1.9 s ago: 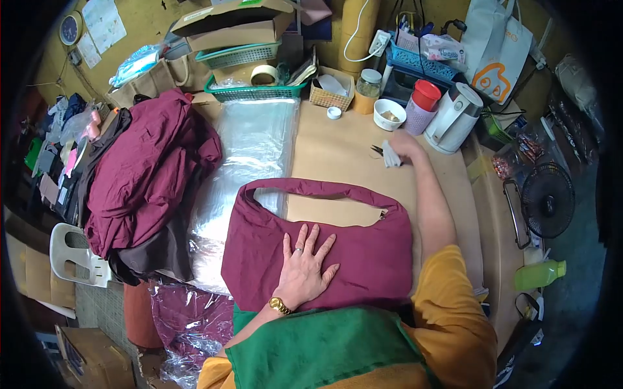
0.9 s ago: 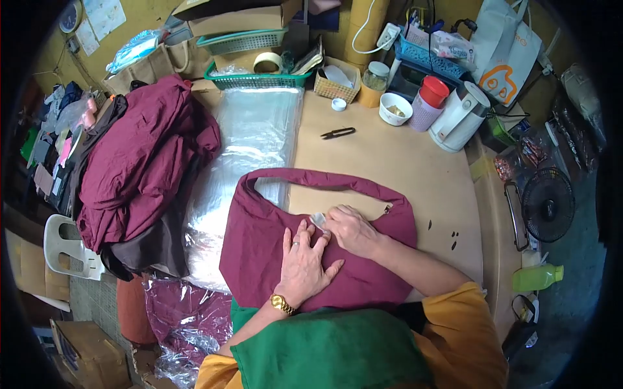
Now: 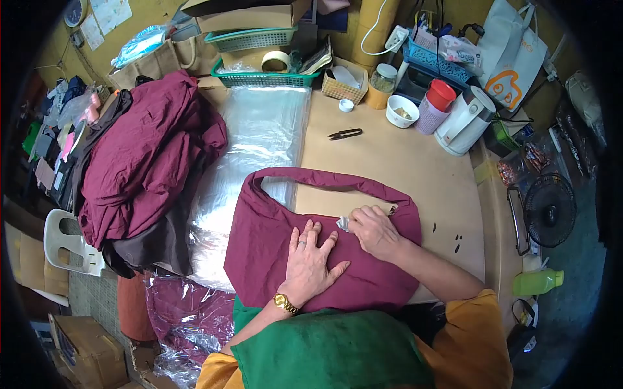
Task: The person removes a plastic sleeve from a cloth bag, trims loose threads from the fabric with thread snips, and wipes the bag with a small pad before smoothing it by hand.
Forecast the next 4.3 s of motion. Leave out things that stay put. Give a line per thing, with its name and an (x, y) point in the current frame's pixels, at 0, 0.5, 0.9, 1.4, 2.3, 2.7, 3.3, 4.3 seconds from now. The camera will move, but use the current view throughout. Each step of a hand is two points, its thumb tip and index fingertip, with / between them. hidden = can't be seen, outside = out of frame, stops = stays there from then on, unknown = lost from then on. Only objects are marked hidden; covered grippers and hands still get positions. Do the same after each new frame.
small white wiping pad: (344, 224) (324, 220) (323, 220) (316, 218) (314, 215) (367, 200) (335, 228) (335, 233)
left hand: (349, 263)/(333, 235) (348, 263)/(333, 235) (349, 263)/(335, 235) (347, 263)/(333, 233) (346, 262)/(328, 234) (330, 236)/(317, 197) (328, 264)/(322, 236) (330, 271)/(321, 242)
right hand: (352, 230)/(345, 224) (332, 230)/(328, 225) (334, 232)/(331, 227) (328, 224)/(328, 223) (323, 226)/(321, 223) (366, 200)/(366, 201) (342, 230)/(339, 232) (345, 237)/(340, 235)

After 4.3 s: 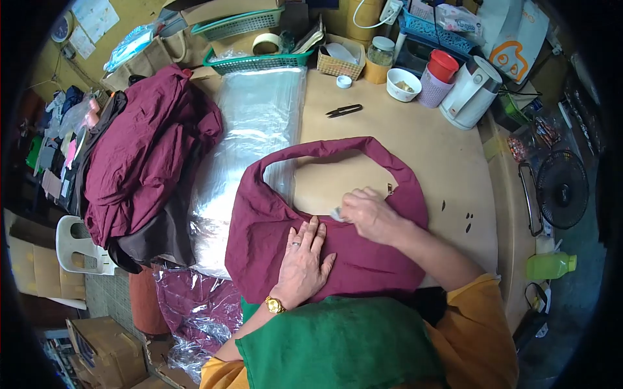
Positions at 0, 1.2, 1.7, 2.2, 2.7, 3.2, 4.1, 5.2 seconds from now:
maroon cloth shoulder bag: (326, 257) (324, 256) (325, 258) (326, 262) (330, 263) (338, 259) (342, 259) (320, 254)
small white wiping pad: (337, 214) (332, 218) (323, 217) (324, 220) (327, 227) (284, 207) (290, 199) (337, 207)
left hand: (333, 254)/(321, 225) (333, 253)/(323, 222) (334, 252)/(324, 223) (331, 252)/(325, 226) (282, 189)/(286, 179) (289, 223)/(282, 186) (285, 227)/(281, 184) (317, 248)/(316, 223)
right hand: (348, 218)/(342, 216) (342, 220)/(341, 222) (338, 218)/(335, 220) (337, 227)/(332, 224) (336, 230)/(335, 229) (291, 214)/(289, 210) (296, 204)/(303, 206) (340, 201)/(338, 199)

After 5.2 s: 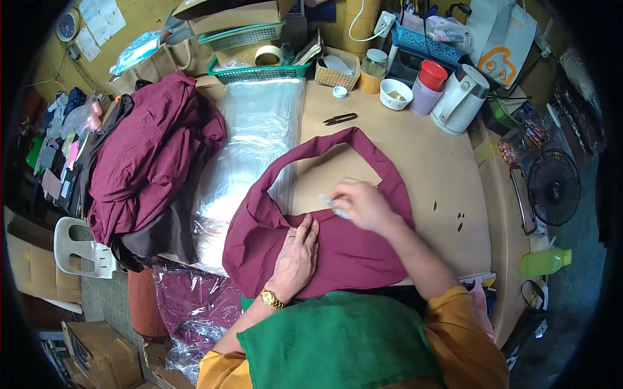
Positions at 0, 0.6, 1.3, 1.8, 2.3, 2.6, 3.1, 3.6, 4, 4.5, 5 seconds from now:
maroon cloth shoulder bag: (318, 251) (318, 250) (312, 257) (313, 259) (314, 259) (315, 258) (316, 253) (324, 238) (327, 233) (344, 210) (359, 198)
small white wiping pad: (334, 206) (356, 171) (360, 160) (359, 180) (355, 168) (365, 170) (366, 120) (352, 104) stops
left hand: (315, 245)/(314, 222) (304, 230)/(296, 191) (354, 215)/(360, 199) (354, 219)/(358, 198) (353, 218)/(358, 199) (353, 216)/(357, 197) (360, 205)/(362, 194) (267, 146)/(262, 147) (256, 147)/(254, 141) (330, 204)/(324, 167) (282, 252)/(285, 219)
right hand: (336, 200)/(334, 199) (360, 176)/(359, 172) (362, 155)/(364, 153) (367, 179)/(366, 180) (361, 169)/(361, 170) (371, 169)/(372, 170) (373, 119)/(372, 118) (351, 214)/(359, 192) (381, 155)/(381, 148) (348, 201)/(365, 157) (427, 220)/(435, 192)

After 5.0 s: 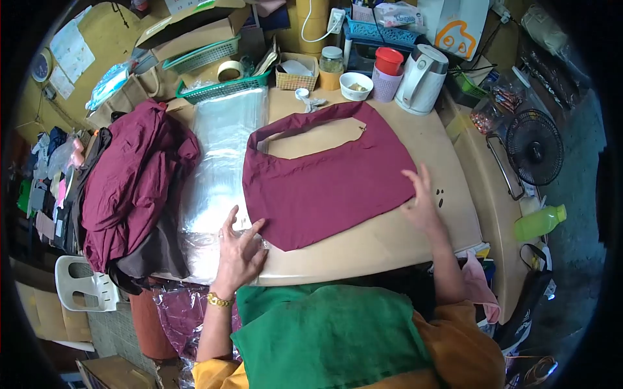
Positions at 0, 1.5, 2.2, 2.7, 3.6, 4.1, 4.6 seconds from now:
maroon cloth shoulder bag: (329, 191) (302, 217) (306, 213) (306, 210) (310, 213) (305, 214) (311, 212)
left hand: (264, 253)/(261, 221) (268, 254)/(255, 223) (292, 217)/(285, 189) (295, 186)/(286, 164) (322, 219)/(312, 190) (261, 254)/(260, 245) (255, 231)/(247, 220)
right hand: (403, 201)/(405, 172) (363, 223)/(373, 195) (316, 218)/(321, 184) (313, 224)/(311, 190) (320, 227)/(322, 196) (384, 239)/(381, 215) (380, 202)/(382, 200)

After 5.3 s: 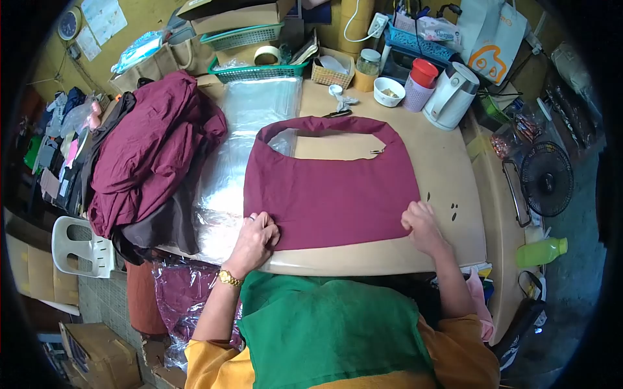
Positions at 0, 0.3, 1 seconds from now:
maroon cloth shoulder bag: (333, 201) (331, 201) (344, 184)
left hand: (267, 244)/(271, 241) (292, 247)/(292, 224) (221, 213)/(214, 210)
right hand: (410, 226)/(411, 226) (369, 233)/(372, 202) (222, 193)/(222, 182)

